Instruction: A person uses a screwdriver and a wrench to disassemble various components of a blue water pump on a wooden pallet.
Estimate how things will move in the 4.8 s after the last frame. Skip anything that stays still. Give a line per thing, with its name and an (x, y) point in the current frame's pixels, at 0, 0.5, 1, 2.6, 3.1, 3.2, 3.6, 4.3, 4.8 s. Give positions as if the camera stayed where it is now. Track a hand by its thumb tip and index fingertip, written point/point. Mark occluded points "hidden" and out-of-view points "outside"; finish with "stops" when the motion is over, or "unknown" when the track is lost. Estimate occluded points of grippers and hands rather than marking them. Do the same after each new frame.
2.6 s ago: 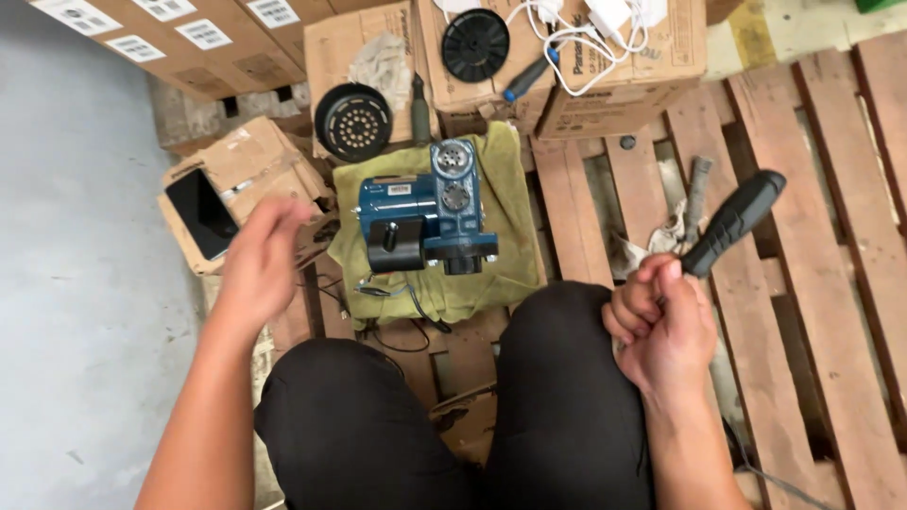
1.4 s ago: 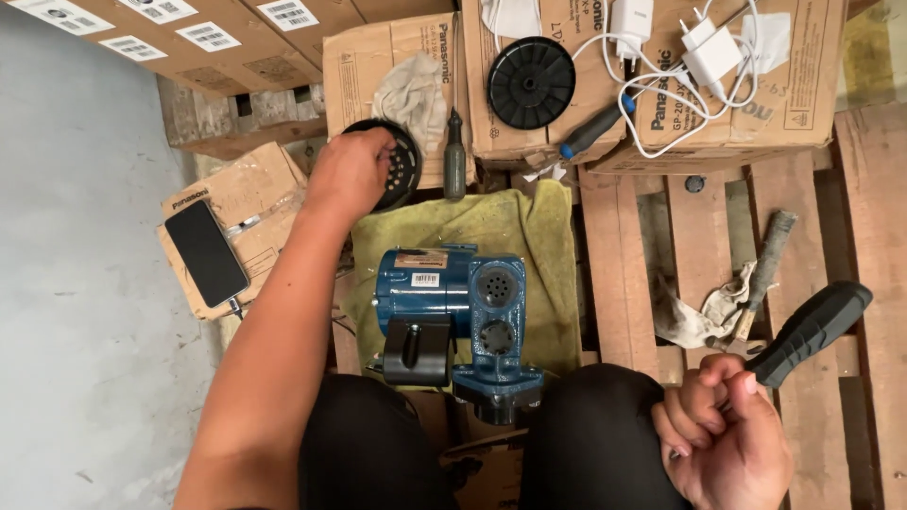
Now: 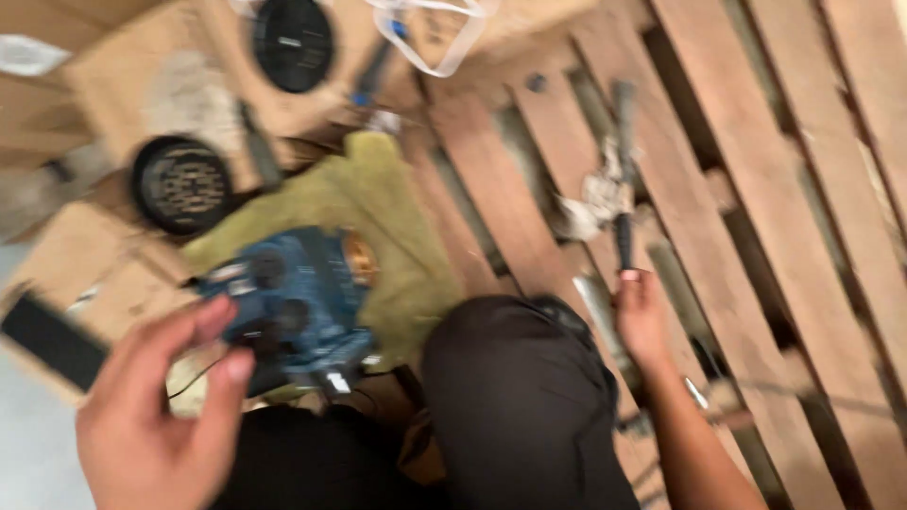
blue water pump: (291, 312) (302, 293) (296, 289) hidden (247, 296) (241, 283) (251, 241) (267, 282) (266, 306)
black-handled screwdriver: (626, 269) (615, 322) (628, 324) (632, 320) (632, 320) (632, 320) (632, 320) hidden hidden
chrome ratchet wrench: (669, 408) (669, 408) (669, 408) (660, 413) (712, 418) (714, 405) (658, 386) (340, 398) (310, 360)
left hand: (235, 349)/(219, 308) (393, 335)/(309, 277) (368, 350)/(262, 265) unknown
right hand: (631, 273)/(620, 282) (613, 332)/(622, 334) (621, 326)/(628, 317) (631, 405)/(646, 415) (690, 423)/(693, 433) (696, 414)/(705, 426) (640, 402)/(644, 392) (361, 430)/(325, 389) (320, 388)/(280, 348)

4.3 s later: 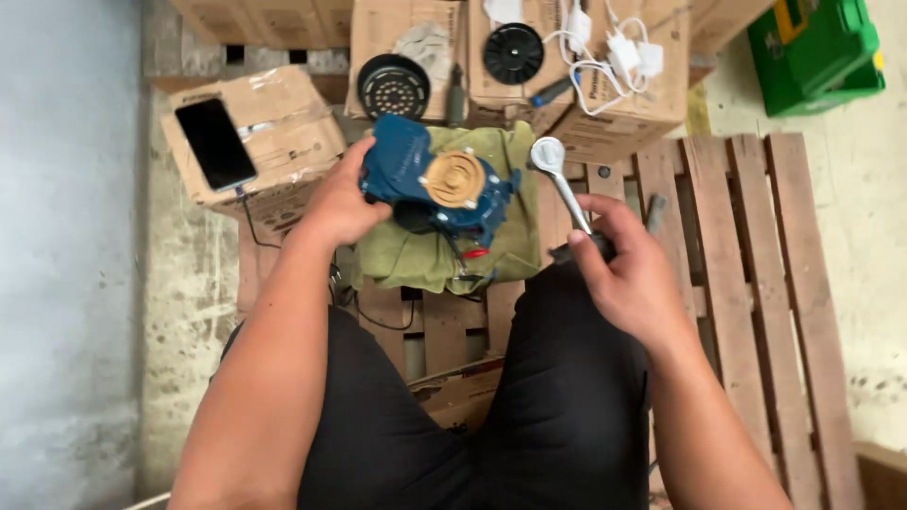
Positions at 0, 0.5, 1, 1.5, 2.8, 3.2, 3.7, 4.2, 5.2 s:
blue water pump: (437, 184) (447, 184) (461, 190) (453, 188) (462, 167) (473, 165) (484, 162) (485, 161) (494, 169)
chrome ratchet wrench: (575, 213) (533, 199) (562, 235) (552, 228) (577, 200) (595, 206) (590, 206) (594, 213) (556, 222)
left hand: (390, 214)/(375, 139) (405, 207)/(403, 128) (425, 213)/(436, 132) (420, 215)/(429, 131) (426, 186)/(437, 107) (440, 191)/(449, 111) (433, 185)/(443, 88) (429, 180)/(454, 93) (441, 192)/(453, 102)
right hand: (581, 235)/(580, 198) (545, 214)/(536, 179) (566, 256)/(570, 221) (549, 249)/(556, 213) (571, 214)/(570, 184) (586, 226)/(588, 202) (573, 225)/(599, 228) (601, 227)/(605, 234) (557, 236)/(545, 246)

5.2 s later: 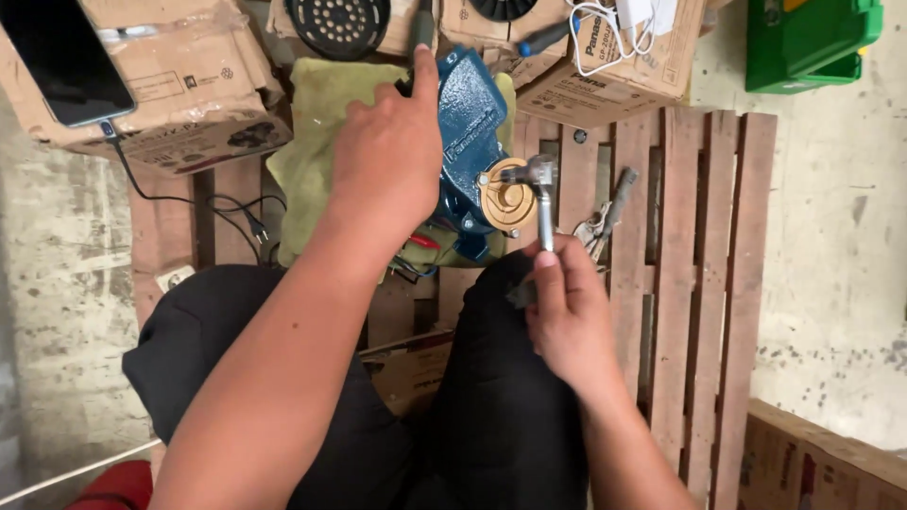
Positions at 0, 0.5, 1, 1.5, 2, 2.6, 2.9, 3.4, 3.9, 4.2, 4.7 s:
blue water pump: (472, 153) (446, 171) (461, 171) (457, 175) (468, 179) (435, 194) (444, 184) (450, 173) (465, 179) (462, 183) (453, 201)
chrome ratchet wrench: (546, 238) (481, 264) (466, 264) (502, 265) (508, 253) (505, 260) (561, 209) (588, 275) (548, 273) (544, 285) (519, 284)
left hand: (400, 177)/(423, 48) (453, 109)/(417, 83) (466, 135)/(410, 61) (457, 154)/(449, 51) (416, 209)/(442, 78) (349, 215)/(446, 108) (363, 211)/(453, 107) (387, 212)/(430, 94) (398, 218)/(451, 99) (404, 215)/(447, 99) (402, 232)/(438, 118)
right hand: (543, 252)/(526, 260) (462, 274)/(461, 290) (442, 256)/(433, 268) (463, 277)/(477, 287) (484, 266)/(485, 275) (512, 277)/(511, 233) (574, 216)/(562, 206) (575, 291)/(565, 283) (538, 282)/(524, 275) (530, 294)/(521, 288) (502, 282)/(494, 286)

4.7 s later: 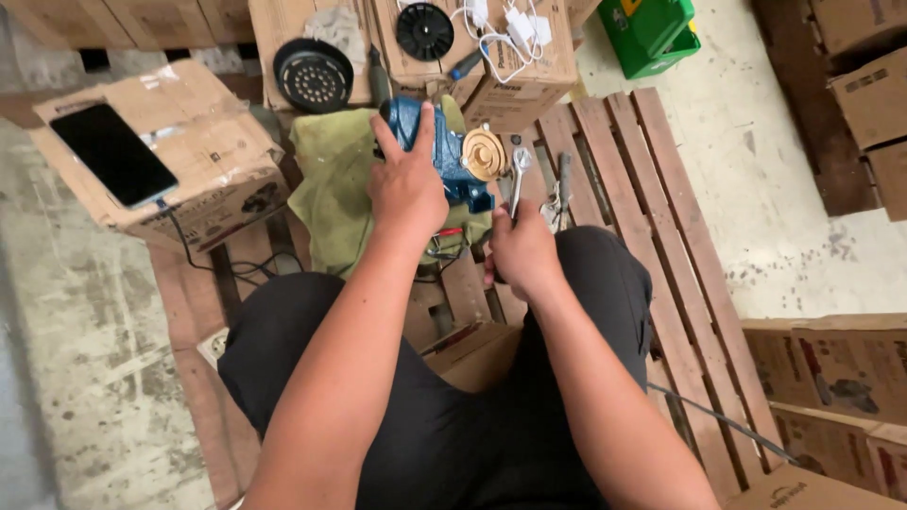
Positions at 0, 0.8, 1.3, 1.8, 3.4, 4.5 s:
blue water pump: (449, 159) (461, 136) (456, 140) (456, 150) (452, 151) (447, 151)
chrome ratchet wrench: (513, 205) (536, 195) (511, 206) (497, 198) (543, 158) (517, 156)
left hand: (420, 193)/(423, 105) (442, 181)/(432, 97) (451, 183)/(429, 106) (452, 185)/(429, 109) (432, 150)/(450, 129) (451, 160)/(447, 132)
right hand: (501, 206)/(495, 217) (527, 209)/(528, 208) (494, 207)/(482, 210) (477, 194)/(468, 198) (556, 146)/(551, 143) (424, 163)/(424, 159)

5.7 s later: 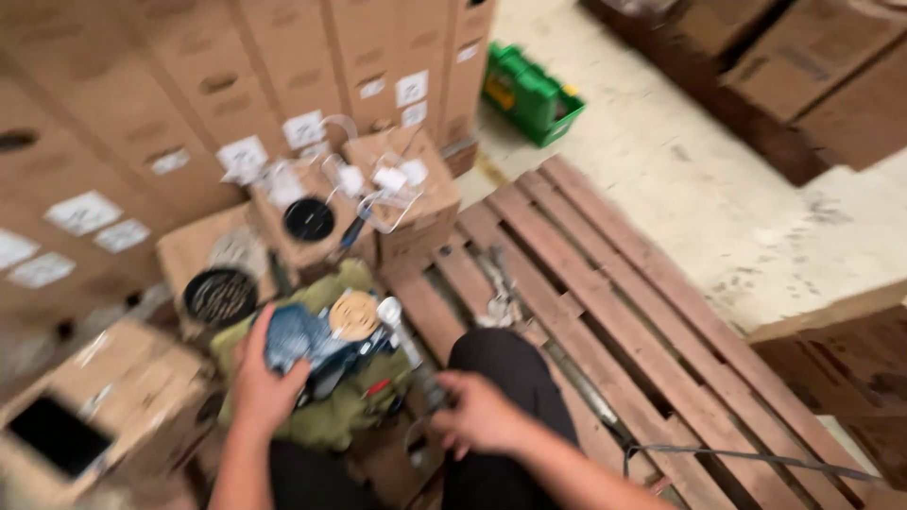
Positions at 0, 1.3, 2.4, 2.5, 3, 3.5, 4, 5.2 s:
blue water pump: (326, 337) (329, 338) (327, 340) (321, 352) (330, 340) (327, 340) (325, 341) (311, 362)
chrome ratchet wrench: (414, 357) (391, 353) (359, 309) (356, 305) (449, 326) (435, 282) (454, 297) (459, 281)
left hand: (300, 359)/(268, 304) (302, 366)/(269, 310) (317, 372)/(270, 319) (308, 367)/(265, 324) (306, 367)/(259, 315) (300, 362)/(255, 319) (298, 365)/(254, 321) (362, 333)/(387, 290)
right hand: (436, 417)/(428, 394) (386, 432)/(373, 414) (289, 267)/(290, 254) (253, 324)/(253, 305) (465, 251)/(459, 251) (471, 250)/(459, 245) (489, 274)/(479, 269) (470, 262)/(474, 277)

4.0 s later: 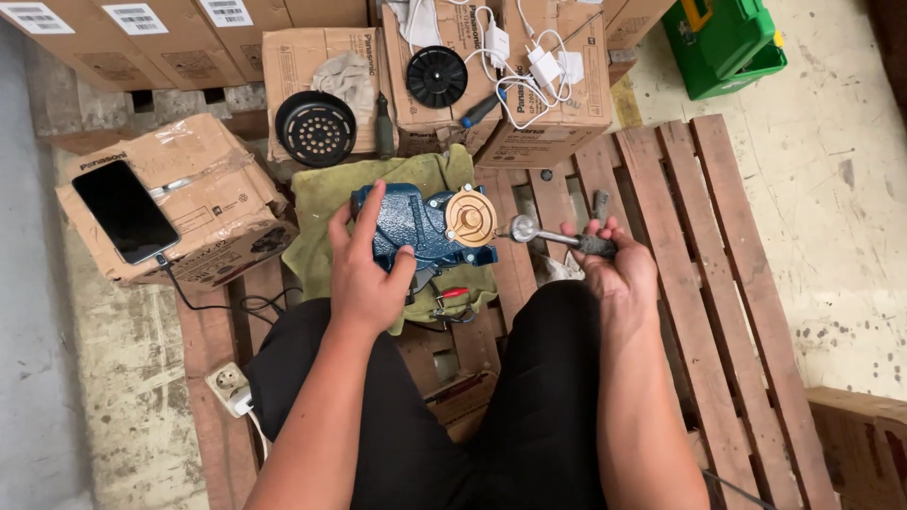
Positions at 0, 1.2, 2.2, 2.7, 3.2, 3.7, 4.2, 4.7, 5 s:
blue water pump: (425, 231) (403, 247) (426, 249) (435, 239) (426, 242) (407, 266) (420, 260) (416, 273) (427, 260)
chrome ratchet wrench: (567, 239) (584, 225) (537, 203) (459, 251) (439, 258) (483, 298) (527, 259) (469, 224) (465, 265)
left hand: (406, 250)/(379, 182) (473, 242)/(524, 205) (409, 275)/(412, 235) (416, 300)/(384, 257) (417, 256)/(413, 218) (406, 286)/(397, 237) (417, 295)/(407, 237) (415, 301)/(408, 242) (407, 302)/(395, 259)
right hand: (620, 231)/(612, 221) (608, 210)/(607, 229) (540, 167)/(562, 157) (339, 276)/(360, 253) (403, 260)/(397, 235) (467, 386)/(461, 360) (547, 288)/(533, 255) (444, 187)/(419, 196) (369, 295)/(369, 245)

